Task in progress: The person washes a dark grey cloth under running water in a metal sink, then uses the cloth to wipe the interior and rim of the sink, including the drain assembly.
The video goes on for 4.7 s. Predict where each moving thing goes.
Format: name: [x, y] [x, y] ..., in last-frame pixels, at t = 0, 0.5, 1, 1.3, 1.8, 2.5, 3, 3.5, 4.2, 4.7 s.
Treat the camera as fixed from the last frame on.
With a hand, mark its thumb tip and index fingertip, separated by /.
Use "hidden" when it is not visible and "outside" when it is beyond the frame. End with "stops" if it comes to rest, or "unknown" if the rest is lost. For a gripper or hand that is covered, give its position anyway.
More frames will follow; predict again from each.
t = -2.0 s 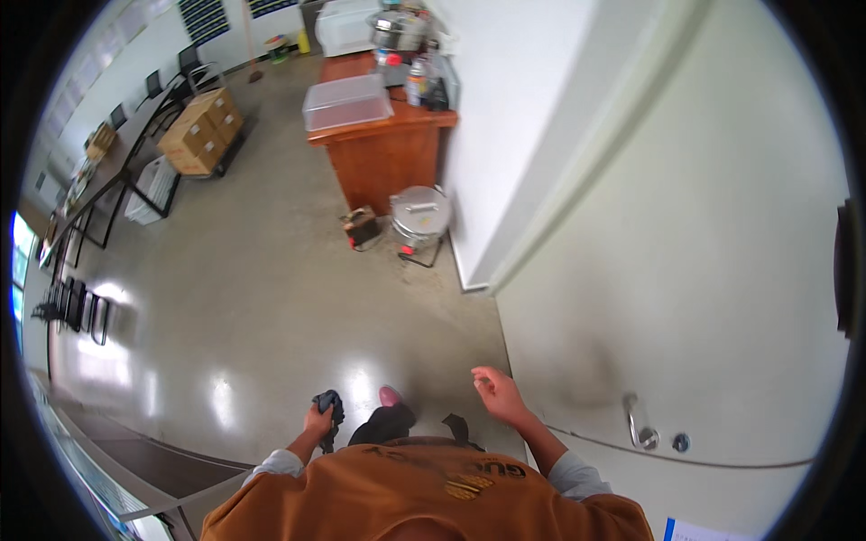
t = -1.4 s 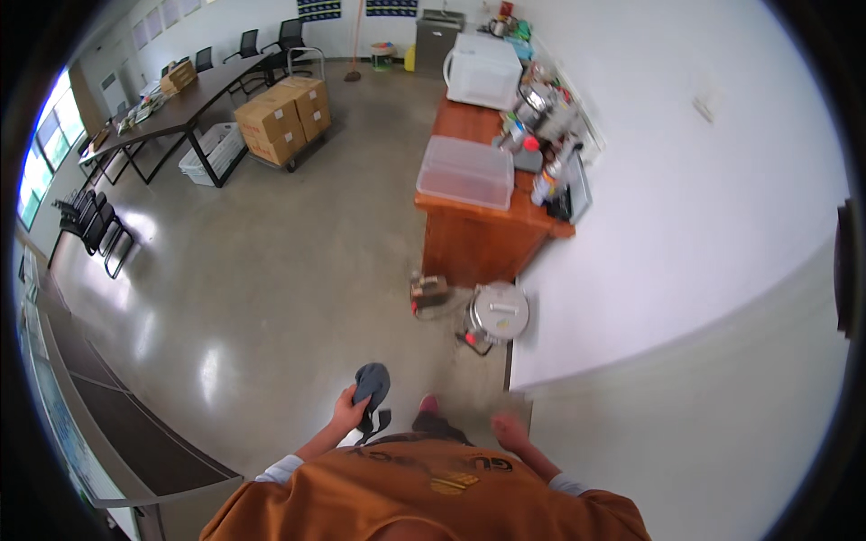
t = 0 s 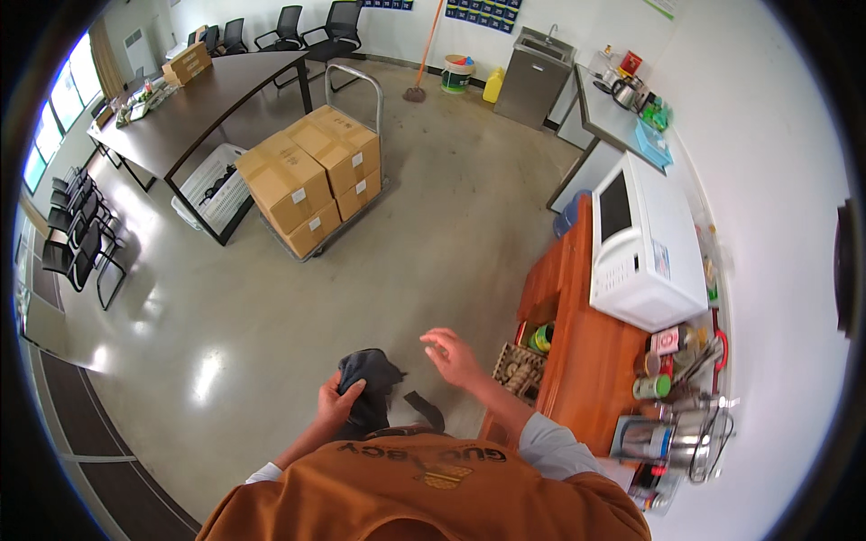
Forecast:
dark grey cloth: [368, 379] [409, 179] [453, 127] [467, 101] [509, 69] [529, 54] [530, 42] [516, 46] [518, 46] [503, 39]
left hand: [363, 383]/[363, 375] [409, 187]/[404, 190] [454, 126]/[448, 132] [466, 97]/[459, 101] [509, 68]/[504, 71] [529, 52]/[527, 56] [524, 36]/[521, 36] [520, 48]/[515, 46] [517, 44]/[516, 46] [497, 37]/[498, 39]
right hand: [431, 350]/[427, 339] [479, 312]/[477, 322] [507, 196]/[506, 203] [514, 169]/[513, 174] [535, 127]/[531, 130] [542, 87]/[543, 88] [547, 64]/[547, 62] [549, 60]/[547, 60] [537, 49]/[536, 48] [507, 38]/[508, 39]

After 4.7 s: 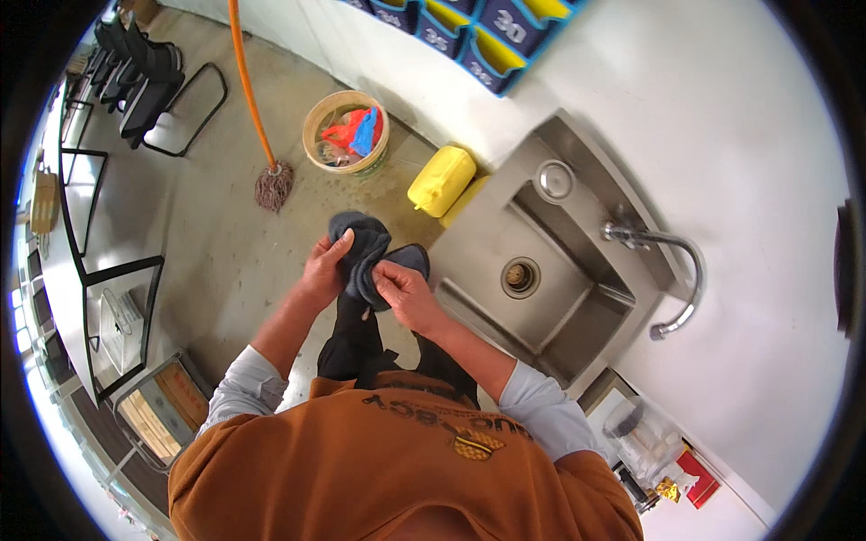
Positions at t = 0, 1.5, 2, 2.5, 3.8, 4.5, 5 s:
dark grey cloth: [368, 257] [421, 218] [367, 191] [518, 295] [564, 301] [572, 290] [570, 308]
left hand: [349, 232]/[364, 229] [420, 218]/[425, 216] [355, 184]/[366, 180] [509, 237]/[517, 239] [571, 281]/[574, 282] [574, 245]/[573, 252] [565, 259]/[559, 258]
right hand: [374, 277]/[376, 288] [439, 208]/[451, 205] [376, 182]/[371, 179] [576, 328]/[572, 302] [636, 251]/[642, 247] [604, 292]/[601, 277] [575, 271]/[576, 263]

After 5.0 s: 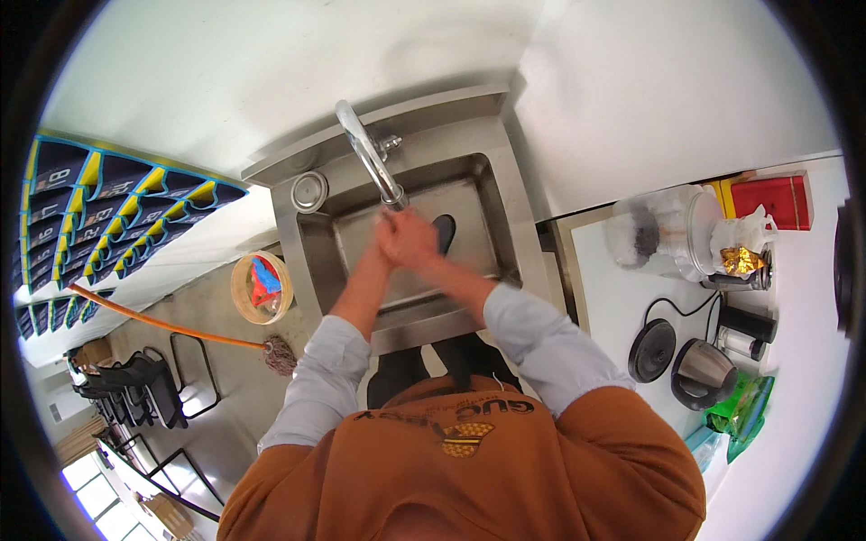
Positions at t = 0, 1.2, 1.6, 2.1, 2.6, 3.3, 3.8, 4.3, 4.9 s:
dark grey cloth: [441, 233] [391, 216] [394, 221] [421, 246] [419, 223] [390, 202] [411, 246] [395, 220] [413, 239]
left hand: [394, 211]/[400, 212] [381, 209]/[404, 219] [377, 200]/[403, 205] [409, 196]/[427, 200] [390, 189]/[405, 183] [385, 214]/[403, 214] [400, 203]/[419, 207] [386, 206]/[401, 210] [399, 205]/[412, 208]
right hand: [382, 221]/[388, 211] [390, 227]/[397, 224] [380, 231]/[390, 218] [412, 194]/[419, 194] [424, 186]/[427, 181] [375, 223]/[383, 218] [402, 193]/[411, 194] [402, 204]/[411, 208] [412, 200]/[418, 193]

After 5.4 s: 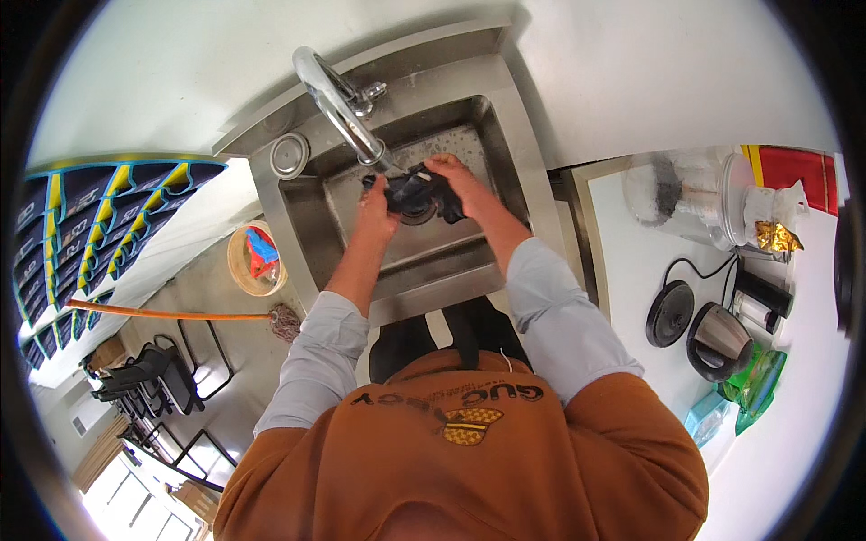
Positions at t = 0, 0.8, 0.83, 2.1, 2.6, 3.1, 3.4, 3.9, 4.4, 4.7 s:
dark grey cloth: [418, 195] [445, 224] [431, 237] [431, 193] [424, 207] [401, 203] [403, 203] [445, 211] [421, 192] [437, 194]
left hand: [376, 170]/[382, 173] [394, 181]/[409, 182] [388, 184]/[401, 185] [385, 217]/[375, 180] [396, 205]/[400, 199] [416, 176]/[430, 178] [409, 175]/[427, 181] [428, 178]/[439, 183] [418, 173]/[433, 177] [421, 157]/[435, 166]
right hand: [422, 171]/[425, 173] [394, 187]/[401, 188] [388, 195]/[395, 194] [457, 145]/[445, 149] [464, 222]/[470, 194] [387, 196]/[399, 189] [392, 193]/[406, 183] [416, 162]/[427, 158] [400, 184]/[408, 180] [433, 158]/[436, 147]

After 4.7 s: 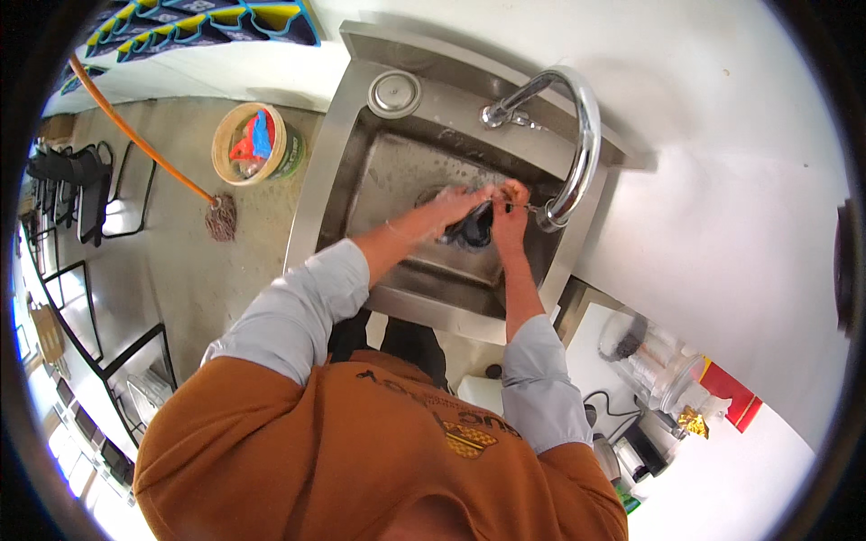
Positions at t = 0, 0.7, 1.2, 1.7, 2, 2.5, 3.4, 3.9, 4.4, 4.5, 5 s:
dark grey cloth: [472, 225] [483, 215] [455, 202] [469, 240] [450, 243] [470, 237] [478, 196] [475, 204] [453, 214] [461, 208] [472, 225]
left hand: [489, 189]/[486, 200] [468, 179]/[482, 193] [455, 192]/[463, 207] [474, 200]/[476, 211] [461, 198]/[467, 211] [472, 201]/[475, 212] [481, 172]/[483, 177] [468, 189]/[469, 206] [455, 191]/[467, 200] [460, 192]/[472, 201] [468, 194]/[472, 206]
right hand: [493, 195]/[500, 187] [510, 201]/[509, 192] [442, 203]/[454, 207] [484, 193]/[484, 201] [470, 195]/[471, 196] [481, 197]/[486, 202] [497, 192]/[488, 188] [477, 193]/[486, 187] [451, 208]/[460, 201] [455, 202]/[465, 199] [478, 189]/[484, 187]

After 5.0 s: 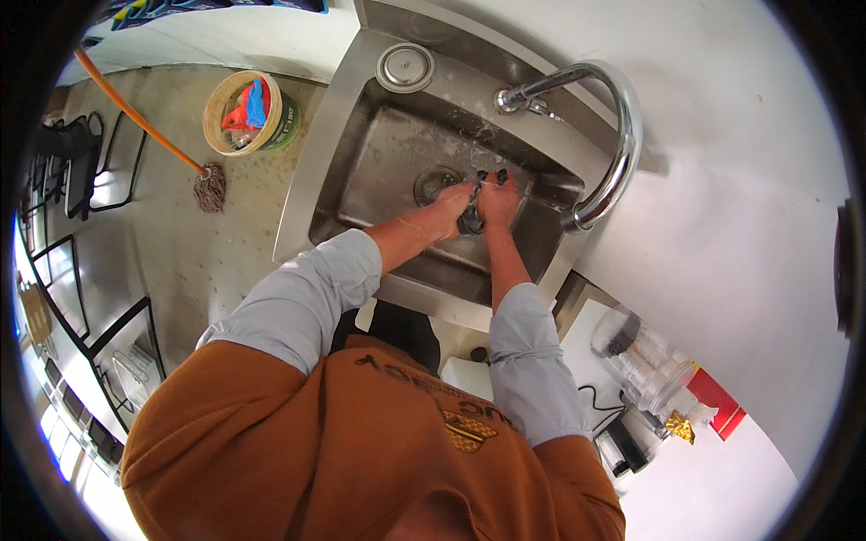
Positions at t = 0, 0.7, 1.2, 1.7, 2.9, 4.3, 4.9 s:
dark grey cloth: [474, 210] [450, 219] [469, 216] [477, 195] [462, 198] [473, 208] [475, 201]
left hand: [473, 178]/[475, 191] [463, 180]/[476, 194] [476, 184]/[482, 197] [452, 178]/[454, 158] [475, 166]/[482, 159] [469, 176]/[480, 191] [478, 164]/[481, 181]
right hand: [484, 174]/[490, 172] [469, 175]/[476, 177] [483, 169]/[487, 175] [520, 185]/[504, 178] [488, 187]/[495, 174] [507, 160]/[522, 157] [546, 117]/[553, 111]

